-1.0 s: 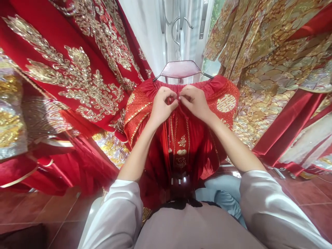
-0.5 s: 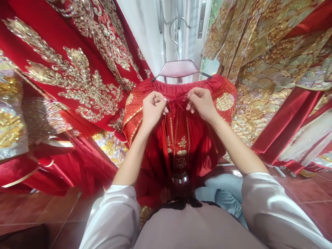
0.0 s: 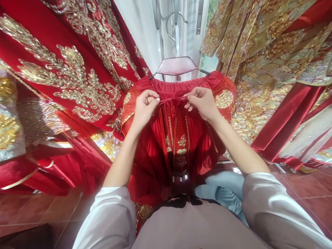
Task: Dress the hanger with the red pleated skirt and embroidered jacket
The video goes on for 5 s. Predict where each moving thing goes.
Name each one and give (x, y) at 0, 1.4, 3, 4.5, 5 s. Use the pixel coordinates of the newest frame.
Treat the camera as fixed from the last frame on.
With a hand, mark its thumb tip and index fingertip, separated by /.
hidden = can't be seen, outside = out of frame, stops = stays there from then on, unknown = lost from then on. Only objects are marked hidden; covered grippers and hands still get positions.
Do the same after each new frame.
red pleated skirt: (178, 135) (177, 130) (193, 129) stops
red jacket with gold embroidery: (143, 207) (143, 207) (132, 217) (115, 118) (131, 118)
left hand: (159, 100)/(157, 99) (154, 88)/(152, 80) (111, 202)/(110, 202) (116, 141)/(113, 127) (148, 125)/(146, 118)
right hand: (183, 95)/(191, 97) (212, 91)/(217, 75) (131, 152)/(128, 151) (134, 88)/(135, 89) (153, 75)/(155, 82)

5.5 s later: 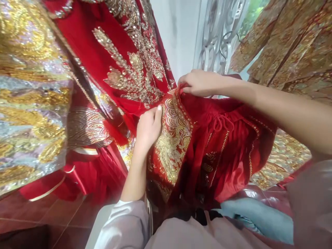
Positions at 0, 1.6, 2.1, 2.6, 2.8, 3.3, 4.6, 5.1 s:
red pleated skirt: (226, 149) (226, 149) (231, 147) (230, 147) (231, 152) (232, 147) stops
red jacket with gold embroidery: (170, 142) (183, 143) (185, 141) (188, 143) (187, 147) (184, 143) (185, 141) (189, 130)
pink hanger with metal hook: (228, 77) (228, 77) (224, 83) (221, 82) (221, 82) (233, 82) (220, 82) (220, 82)
left hand: (161, 107)/(163, 114) (202, 96)/(192, 96) (203, 94)/(192, 95) (204, 94)/(193, 93) (219, 99)/(226, 68) (230, 82)/(236, 77) (235, 73)/(237, 77) (252, 70)/(250, 68)

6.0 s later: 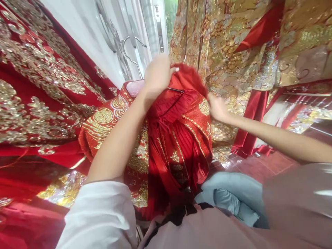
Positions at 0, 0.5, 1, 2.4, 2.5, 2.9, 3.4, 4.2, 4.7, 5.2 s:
red jacket with gold embroidery: (132, 135) (145, 134) (150, 139) (160, 132) (162, 130) (162, 128) (162, 137) (160, 122) (160, 126) (159, 127)
left hand: (176, 70)/(172, 73) (202, 100)/(207, 97) unknown
right hand: (218, 80)/(215, 83) (228, 85)/(239, 86) (185, 161)/(183, 157) (182, 139)/(192, 121) (181, 156)/(184, 143) (182, 153)/(187, 143) (177, 193)/(176, 189) (190, 175)/(192, 169) (185, 192)/(185, 186) (181, 195)/(182, 186)

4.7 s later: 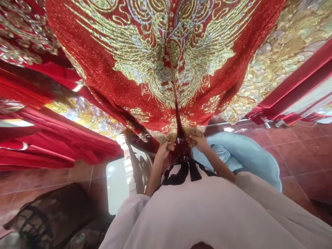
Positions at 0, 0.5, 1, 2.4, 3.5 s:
left hand: (171, 142)/(170, 139) (180, 135)/(176, 130) (180, 135)/(175, 130) (181, 136)/(178, 130) unknown
right hand: (188, 137)/(189, 133) (185, 137)/(187, 132) (184, 136)/(187, 129) (184, 135)/(185, 131) (179, 135)/(181, 137)

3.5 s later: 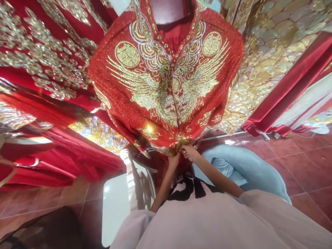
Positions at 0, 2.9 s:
red jacket with gold embroidery: (169, 86) (172, 93)
right hand: (179, 148)/(181, 150) (196, 151)/(199, 154)

